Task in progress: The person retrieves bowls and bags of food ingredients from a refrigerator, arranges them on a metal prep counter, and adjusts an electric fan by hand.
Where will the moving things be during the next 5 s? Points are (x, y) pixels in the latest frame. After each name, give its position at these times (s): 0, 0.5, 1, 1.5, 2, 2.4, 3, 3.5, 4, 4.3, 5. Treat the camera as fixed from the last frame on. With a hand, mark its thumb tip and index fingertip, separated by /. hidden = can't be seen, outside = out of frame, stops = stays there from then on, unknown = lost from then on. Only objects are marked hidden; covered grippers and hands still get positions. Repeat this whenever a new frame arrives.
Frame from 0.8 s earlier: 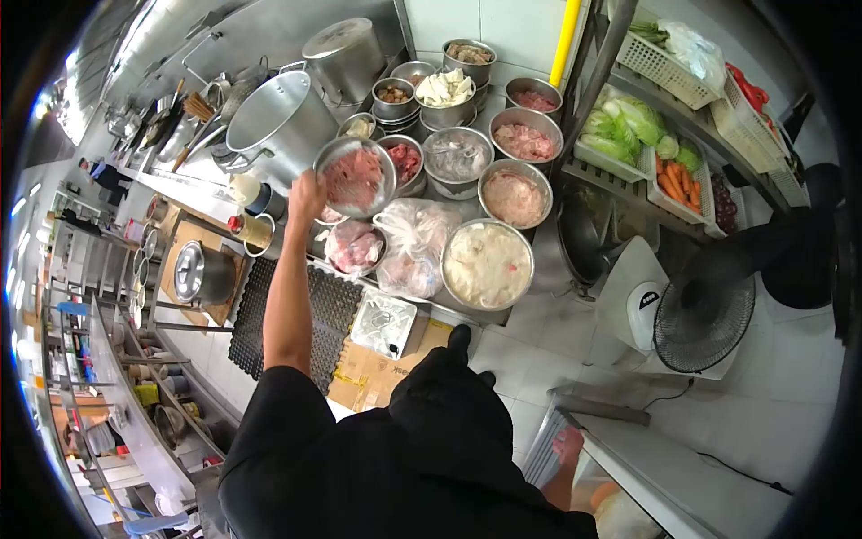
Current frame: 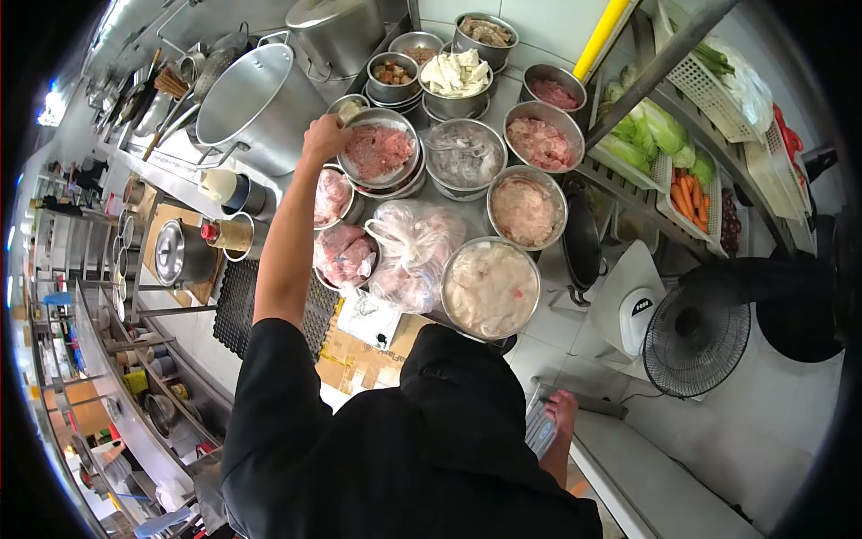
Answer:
white electric fan with black wire guard: (680, 330) (680, 330) (680, 330) (671, 344) (654, 349) (695, 334) (681, 333) (678, 332) (685, 331) (668, 328) (686, 323)
left hand: (348, 130)/(341, 127) (358, 115)/(348, 105) (575, 386)/(577, 373) (515, 397)/(512, 390) (543, 375)/(541, 367) (550, 369)/(549, 360) (553, 365)/(554, 357) (574, 361)/(575, 351) (552, 359)/(552, 349) (543, 352)/(541, 340) (575, 357)/(571, 347)
right hand: (557, 394)/(556, 391) (531, 417)/(540, 412) (591, 328)/(582, 334) (611, 329)/(596, 330) (579, 339)/(577, 340) (726, 403)/(725, 397) (714, 314)/(739, 312) (709, 302)/(733, 300) (744, 314)/(746, 312) (719, 377)/(727, 387) (733, 330)/(738, 323)

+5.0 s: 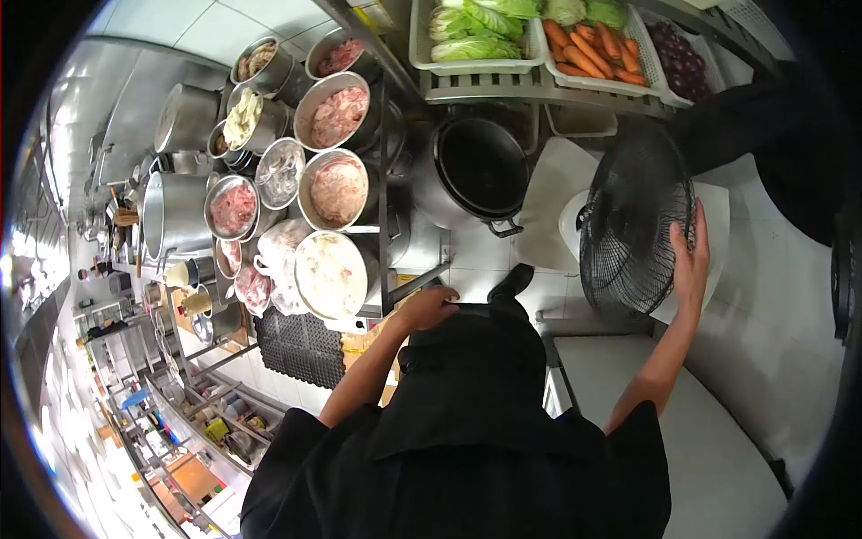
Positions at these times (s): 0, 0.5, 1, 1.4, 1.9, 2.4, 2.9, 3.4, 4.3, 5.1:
white electric fan with black wire guard: (626, 220) (626, 219) (614, 225) (614, 225) (623, 221) (601, 222) (594, 207) (592, 204) (485, 291) hidden
left hand: (455, 310)/(456, 298) (445, 312)/(446, 303) (405, 326)/(411, 314) (403, 344)/(412, 330) (446, 335)/(450, 322) (439, 330)/(442, 317) (422, 328)/(424, 317) (416, 324)/(418, 313) (392, 386)/(395, 383) outside
right hand: (677, 221)/(695, 202) (671, 208)/(698, 198) (667, 213)/(694, 199) (724, 246)/(723, 242) (682, 209)/(674, 212) (654, 204)/(650, 204) (659, 182)/(650, 185) (661, 191)/(653, 199) (602, 169)/(619, 132) (325, 519)/(326, 517)

